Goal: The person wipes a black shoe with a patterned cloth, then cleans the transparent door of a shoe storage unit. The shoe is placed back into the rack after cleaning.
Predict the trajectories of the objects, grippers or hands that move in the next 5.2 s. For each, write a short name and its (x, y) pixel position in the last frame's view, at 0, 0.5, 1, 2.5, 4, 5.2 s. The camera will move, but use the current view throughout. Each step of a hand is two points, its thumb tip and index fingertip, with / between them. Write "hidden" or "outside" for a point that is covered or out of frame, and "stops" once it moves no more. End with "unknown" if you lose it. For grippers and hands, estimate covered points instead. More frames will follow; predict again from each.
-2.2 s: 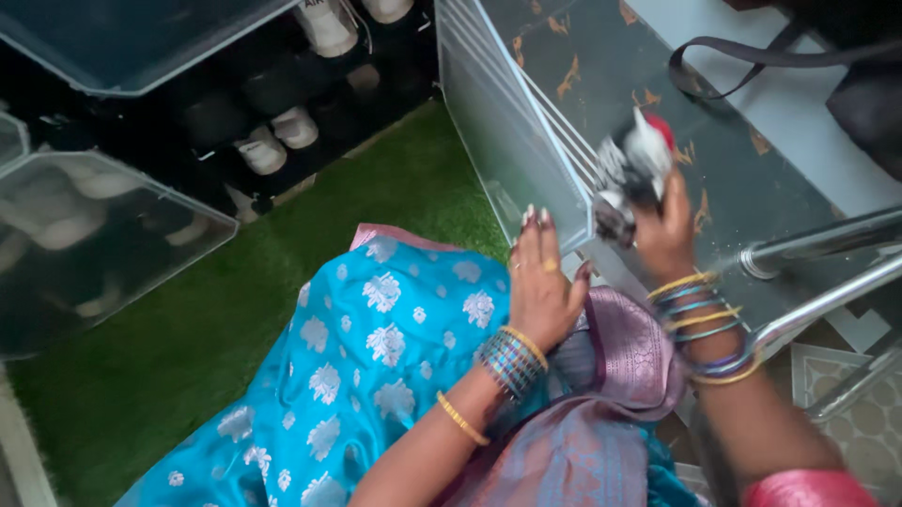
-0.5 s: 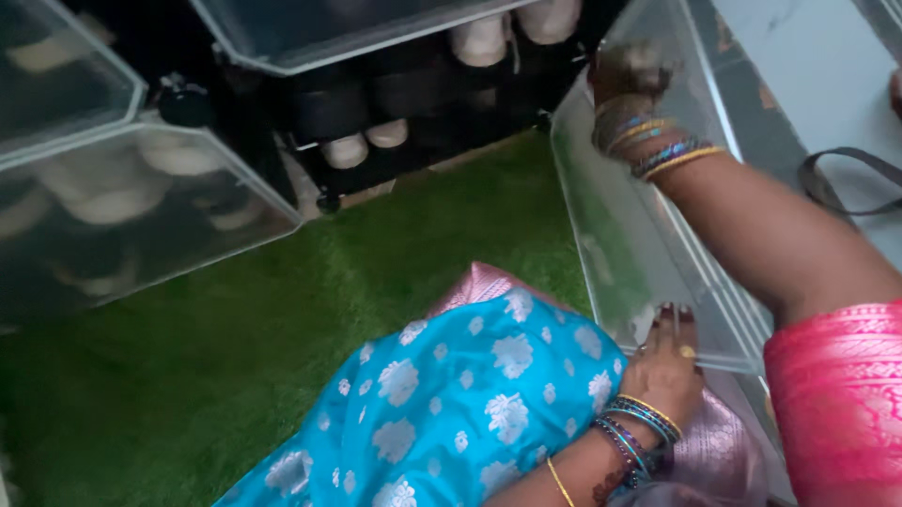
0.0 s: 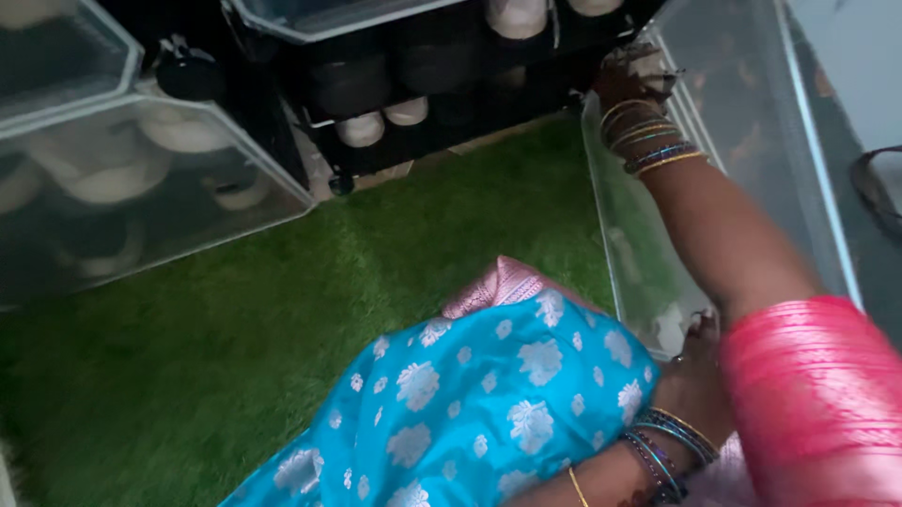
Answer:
red, white and black patterned cloth: (641, 70) (603, 122) (637, 198) (756, 133) (648, 101) (796, 247)
transparent shoe rack door: (705, 204) (704, 200) (717, 189) (727, 216) (717, 213) (708, 214)
left hand: (733, 371)/(723, 323) (736, 379)/(734, 359) (727, 372)/(728, 370) (748, 395)/(738, 316) (763, 397)/(746, 329) (765, 392)/(748, 319)
right hand: (592, 86)/(614, 52) (579, 105)/(594, 96) (600, 204)/(611, 192) (804, 109)/(753, 107) (658, 100)/(638, 97) (790, 292)/(823, 223)

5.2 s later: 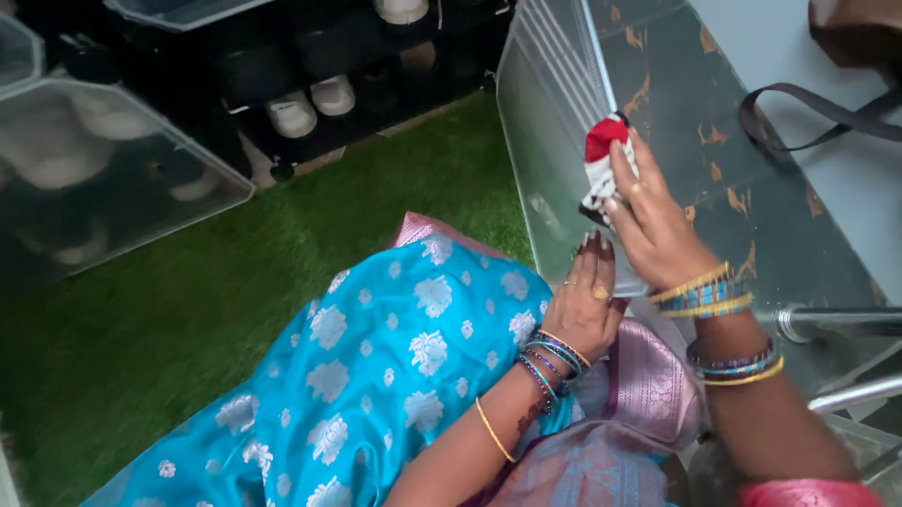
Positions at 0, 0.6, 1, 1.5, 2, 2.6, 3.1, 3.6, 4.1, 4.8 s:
red, white and black patterned cloth: (606, 166) (615, 173) (603, 135) outside (586, 27) (635, 199) (609, 161) (617, 182) (551, 72) (515, 64)
transparent shoe rack door: (564, 155) (563, 142) (567, 146) (575, 144) (582, 151) (569, 144) (566, 134) (567, 124) (590, 137) (582, 125)
left hand: (626, 301)/(606, 241) (621, 296)/(608, 238) (622, 299)/(608, 238) (626, 301)/(611, 238) (631, 302)/(620, 241) (636, 310)/(615, 245) (651, 234)/(616, 167) (646, 214)/(607, 175) (565, 85)/(554, 76) (536, 66)/(516, 54)
right hand: (612, 206)/(618, 142) (626, 215)/(640, 132) (613, 148)/(636, 76) outside (581, 18)/(606, 2) (638, 214)/(666, 196) (615, 233)/(643, 128) (704, 158)/(628, 138) (637, 205)/(638, 152) (618, 206)/(628, 145)

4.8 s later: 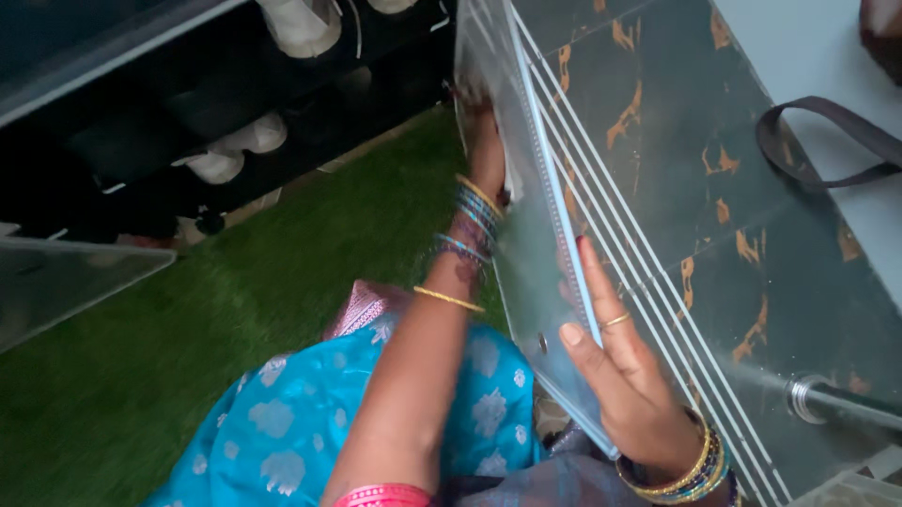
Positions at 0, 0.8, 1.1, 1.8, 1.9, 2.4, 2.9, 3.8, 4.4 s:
red, white and black patterned cloth: (472, 96) (532, 325) (563, 269) (596, 316) (577, 291) (563, 273) (388, 262) (308, 186) (408, 143)
transparent shoe rack door: (521, 225) (525, 232) (513, 234) (511, 225) (506, 219) (504, 228) (419, 175) (351, 167) (353, 192)
left hand: (495, 100)/(475, 83) (549, 313)/(571, 306) (606, 287)/(618, 278) (617, 369)/(545, 293) (600, 376)/(555, 311) (593, 406)/(571, 347) (415, 320)/(390, 299) (257, 336)/(270, 304) (260, 353)/(264, 319)
right hand: (570, 337)/(583, 249) (582, 310)/(577, 248) (621, 322)/(591, 271) (631, 317)/(616, 297) (604, 323)/(562, 311) (547, 290)/(578, 278) (369, 288)/(391, 272) (280, 261)/(315, 195) (384, 167)/(404, 136)

